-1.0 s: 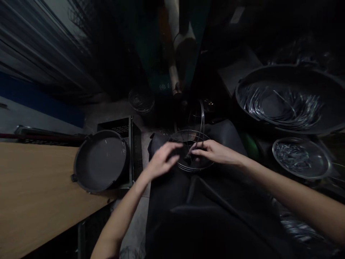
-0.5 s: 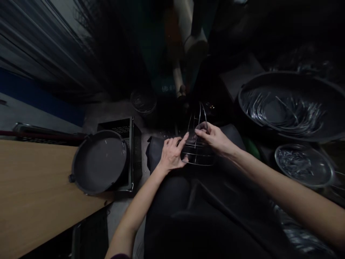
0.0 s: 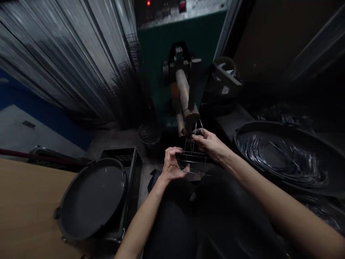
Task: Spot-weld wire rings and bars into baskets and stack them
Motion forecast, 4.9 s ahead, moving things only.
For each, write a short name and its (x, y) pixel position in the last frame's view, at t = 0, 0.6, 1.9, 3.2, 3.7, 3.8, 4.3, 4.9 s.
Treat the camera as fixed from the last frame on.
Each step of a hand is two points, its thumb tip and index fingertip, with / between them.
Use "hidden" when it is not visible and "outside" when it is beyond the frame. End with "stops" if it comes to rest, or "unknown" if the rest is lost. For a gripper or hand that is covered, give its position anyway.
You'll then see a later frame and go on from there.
round wire basket: (192, 163) (192, 151) (185, 150) (210, 160) (224, 237) outside outside outside
U-shaped wire handle: (196, 131) (190, 133) (188, 134) (204, 141) (219, 169) (214, 177) (208, 177) (208, 172)
left hand: (188, 164)/(182, 154) (185, 153)/(178, 140) (177, 147)/(167, 136) (201, 154)/(204, 157) (197, 172)/(197, 174) (194, 178)/(195, 178) (186, 178)/(193, 170) (190, 174)/(195, 167)
right hand: (191, 136)/(194, 135) (186, 127)/(192, 127) (184, 121)/(191, 122) (194, 171)/(189, 172) (250, 186)/(233, 178) (242, 200)/(232, 198) (226, 188)/(218, 185) (222, 179)/(219, 178)

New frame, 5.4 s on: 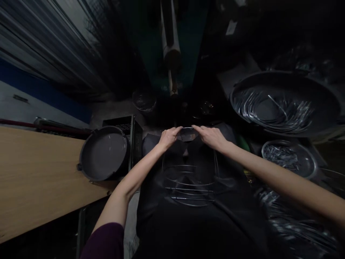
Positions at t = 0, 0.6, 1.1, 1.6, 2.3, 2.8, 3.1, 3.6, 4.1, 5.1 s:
round wire basket: (190, 186) (186, 171) (185, 156) (183, 156) (183, 157) (193, 163) (188, 142) (163, 132) (166, 120) (154, 116)
U-shaped wire handle: (187, 127) (177, 101) (174, 91) (173, 92) (174, 92) (179, 88) (204, 64) (195, 96) (188, 99) (175, 97)
left hand: (176, 133)/(182, 128) (166, 107)/(169, 105) (163, 97)/(164, 97) (162, 96)/(164, 96) (163, 97)/(163, 100) (147, 116)/(153, 117) (156, 147)/(168, 151) (149, 124)/(153, 128) (148, 116)/(154, 119) (139, 113)/(145, 116)
right hand: (201, 134)/(194, 126) (195, 106)/(184, 102) (190, 94)/(183, 93) (183, 94)/(183, 94) (184, 92)/(187, 96) (205, 102)/(205, 109) (230, 88)/(222, 97) (281, 149)/(282, 148) (287, 147)/(291, 151) (177, 95)/(180, 101)

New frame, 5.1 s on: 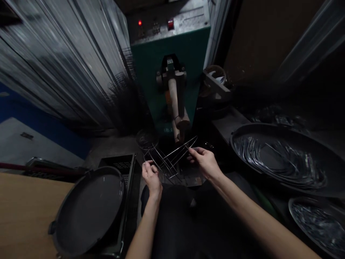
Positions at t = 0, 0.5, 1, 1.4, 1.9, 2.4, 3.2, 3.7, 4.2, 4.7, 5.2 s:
round wire basket: (163, 164) (162, 164) (161, 162) (162, 163) (162, 163) (162, 172) (179, 191) (176, 179) (164, 175) (162, 171) (160, 172)
U-shaped wire handle: (184, 147) (185, 148) (183, 146) (184, 146) (180, 144) (185, 154) (189, 150) (198, 158) (184, 156) (184, 152) (181, 152)
small metal hook: hidden hidden hidden hidden hidden hidden hidden hidden hidden (200, 158) (186, 150)
left hand: (147, 161)/(153, 163) (147, 158)/(153, 161) (147, 153)/(153, 155) (147, 152)/(152, 155) (145, 150)/(149, 152) (150, 167)/(155, 170) (153, 174)/(160, 178) (158, 170)/(164, 174) (149, 170)/(156, 174) (145, 169)/(152, 173) (144, 165)/(151, 169)
right hand: (189, 148)/(190, 151) (184, 150)/(188, 152) (183, 147)/(188, 148) (185, 147)/(188, 146) (194, 153)/(197, 153) (217, 189)/(218, 186) (208, 208)/(201, 203) (306, 220)/(326, 232) unknown

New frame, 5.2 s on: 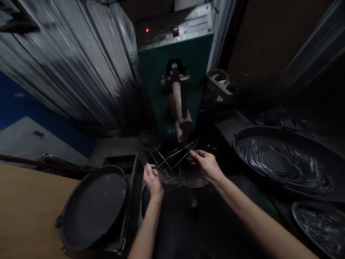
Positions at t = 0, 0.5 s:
left hand: (148, 163)/(154, 167) (150, 157)/(156, 162)

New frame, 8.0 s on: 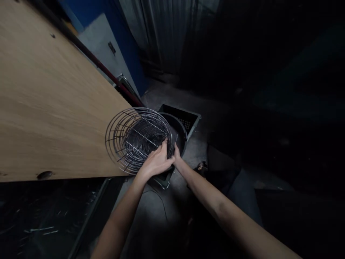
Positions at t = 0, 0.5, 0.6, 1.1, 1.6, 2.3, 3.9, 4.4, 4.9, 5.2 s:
stack of wire baskets: (142, 140) (147, 134) (150, 139) (152, 137) stops
round wire basket: hidden hidden hidden (99, 120) hidden outside outside outside hidden hidden
left hand: (174, 158)/(167, 139) (169, 142)/(165, 136) (168, 140)/(164, 137) (79, 109)/(84, 89) unknown
right hand: (173, 142)/(167, 141) (179, 144)/(177, 143) (203, 156)/(198, 153) (283, 198)/(277, 192) outside outside unknown

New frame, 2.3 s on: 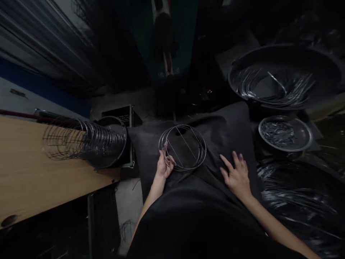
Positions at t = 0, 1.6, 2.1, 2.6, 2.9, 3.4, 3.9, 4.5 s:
round wire basket: (182, 147) (188, 127) (187, 129) (177, 120) (177, 120) (176, 111) (168, 84) (166, 77)
U-shaped wire handle: hidden hidden hidden (222, 68) (185, 66) (178, 78) (171, 65) (167, 70)
left hand: (161, 148)/(166, 141) (178, 134)/(171, 120) (176, 137)/(168, 122) (211, 98)/(219, 102) (180, 107)/(185, 111) (174, 117)/(162, 103) (168, 93)/(153, 74) (166, 83)/(149, 60)
right hand: (221, 165)/(219, 155) (271, 87)/(275, 86) unknown

